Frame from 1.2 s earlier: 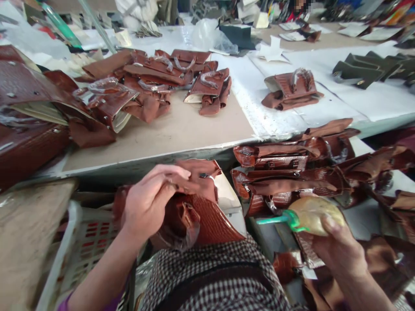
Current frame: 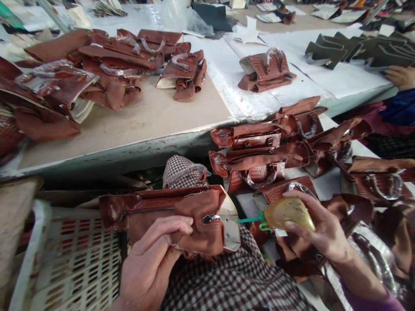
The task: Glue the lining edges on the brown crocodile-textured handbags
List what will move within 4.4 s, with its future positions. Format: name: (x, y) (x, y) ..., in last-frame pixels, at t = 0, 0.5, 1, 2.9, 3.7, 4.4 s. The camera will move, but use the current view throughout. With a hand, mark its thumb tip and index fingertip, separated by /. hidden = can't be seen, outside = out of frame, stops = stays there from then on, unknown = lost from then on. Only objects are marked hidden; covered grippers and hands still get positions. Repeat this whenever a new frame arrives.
brown crocodile-textured handbag: (172, 220) (171, 224) (169, 227) (152, 246) (156, 248) (159, 249)
yellow glue bottle with green nozzle: (287, 214) (290, 221) (291, 224) (264, 205) (273, 207) (271, 219)
left hand: (177, 237)/(191, 239) (176, 242)/(191, 243) (173, 248)/(188, 248) (175, 286)/(178, 286) (185, 283)/(182, 288) (180, 279)/(181, 291)
right hand: (286, 222)/(286, 199) (287, 229)/(288, 204) (289, 228)/(293, 205) (263, 208)/(265, 189) (272, 210)/(272, 195) (267, 218)/(264, 202)

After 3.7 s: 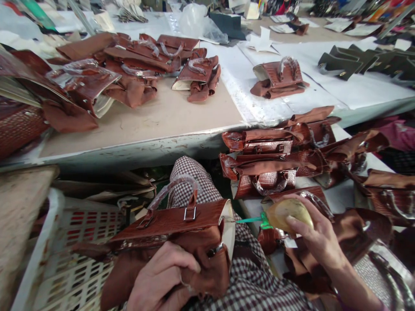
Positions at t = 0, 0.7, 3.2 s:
brown crocodile-textured handbag: (170, 244) (171, 247) (172, 215)
yellow glue bottle with green nozzle: (287, 214) (284, 227) (319, 223)
left hand: (200, 284)/(195, 290) (192, 280)/(192, 293) (145, 186)/(142, 193)
right hand: (285, 217)/(284, 202) (281, 225)/(277, 209) (333, 225)/(300, 211)

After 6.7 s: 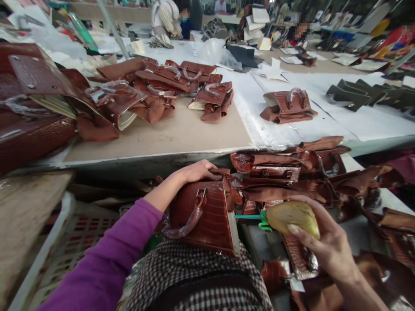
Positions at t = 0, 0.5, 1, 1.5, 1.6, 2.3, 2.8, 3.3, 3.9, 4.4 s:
brown crocodile-textured handbag: (200, 214) (200, 216) (200, 219) (201, 218) (201, 218) (201, 218) (197, 218) (177, 203) (176, 205) (171, 208)
yellow glue bottle with green nozzle: (290, 219) (284, 215) (285, 218) (285, 238) (286, 237) (287, 246) (322, 238) (294, 227) (287, 219) (278, 221)
left hand: (221, 182)/(220, 182) (222, 184)/(224, 183) (224, 187)/(227, 186) (224, 187)/(227, 186) (224, 187)/(226, 187) (224, 187)/(226, 186) (212, 183)/(213, 186) (196, 194)/(207, 203) (197, 199)/(207, 208) (196, 207)/(207, 215)
right hand: (289, 224)/(293, 202) (281, 220)/(286, 199) (283, 224)/(287, 202) (284, 245)/(281, 217) (285, 244)/(284, 217) (285, 254)/(281, 226) (332, 237)/(316, 217) (295, 226)/(296, 212) (284, 218)/(289, 205) (277, 220)/(278, 208)

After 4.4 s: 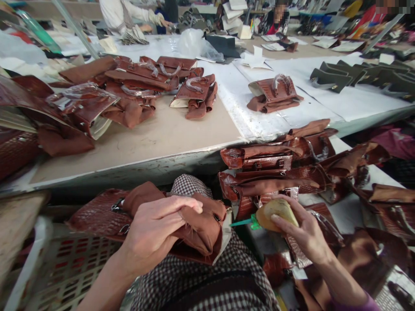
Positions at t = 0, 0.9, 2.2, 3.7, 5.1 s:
brown crocodile-textured handbag: (152, 225) (150, 231) (147, 246) (151, 246) (152, 244)
yellow glue bottle with green nozzle: (275, 215) (278, 216) (279, 228) (280, 245) (286, 244)
left hand: (182, 217)/(196, 225) (185, 229)/(199, 228) (183, 246)/(200, 244) (184, 240)/(203, 242) (185, 241)/(203, 244)
right hand: (273, 215)/(274, 201) (276, 216)/(278, 203) (278, 231)/(280, 213) (280, 239)/(278, 225) (282, 240)/(282, 223)

